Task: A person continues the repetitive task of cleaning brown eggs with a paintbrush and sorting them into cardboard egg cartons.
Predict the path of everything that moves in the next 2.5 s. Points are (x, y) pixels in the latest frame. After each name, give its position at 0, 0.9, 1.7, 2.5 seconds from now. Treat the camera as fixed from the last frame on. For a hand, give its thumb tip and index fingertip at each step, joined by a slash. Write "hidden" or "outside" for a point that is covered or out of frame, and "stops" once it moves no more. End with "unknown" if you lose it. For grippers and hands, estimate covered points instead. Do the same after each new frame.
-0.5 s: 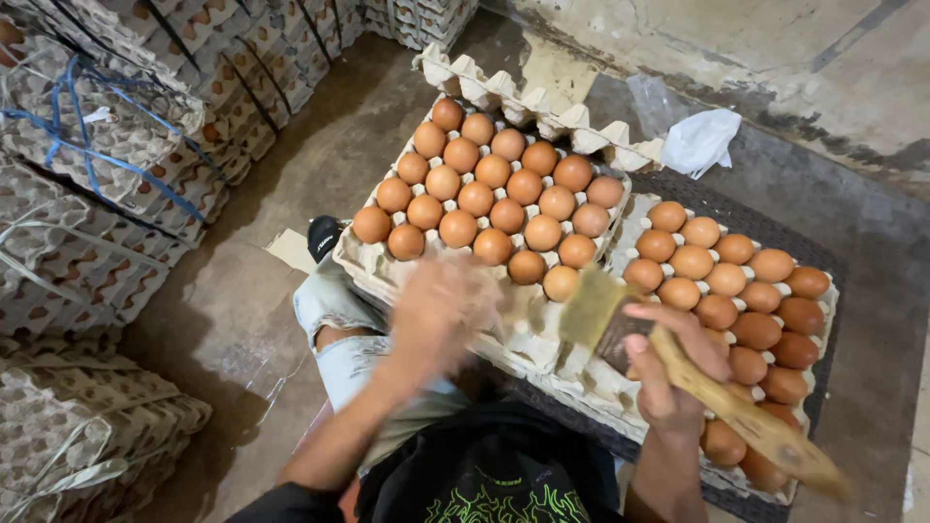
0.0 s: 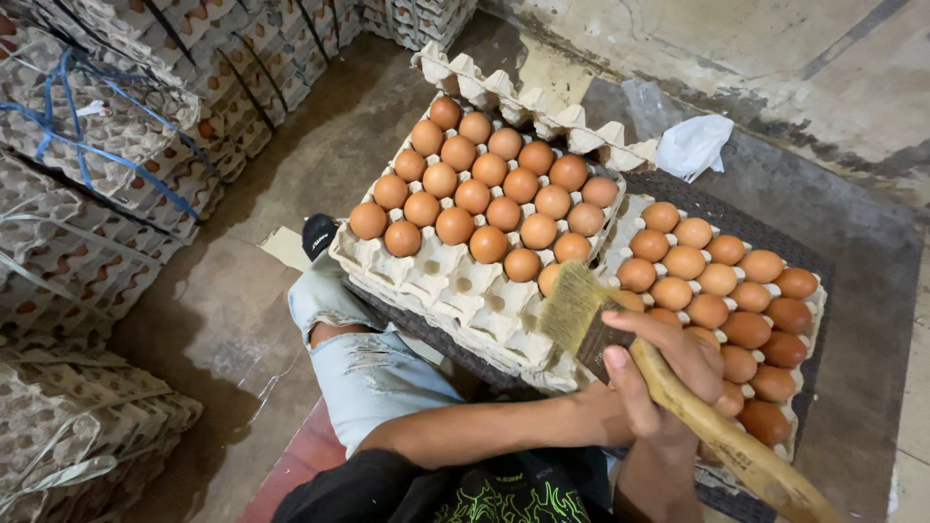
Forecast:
wooden-handled paintbrush: (674, 392) (681, 344) (675, 343) (688, 335)
left hand: (675, 389)/(675, 371) (535, 258)/(554, 242) (540, 268)/(563, 250) (549, 302)/(551, 251)
right hand: (611, 354)/(613, 325) (633, 330)/(642, 292) (611, 333)/(600, 306) (639, 309)/(633, 288)

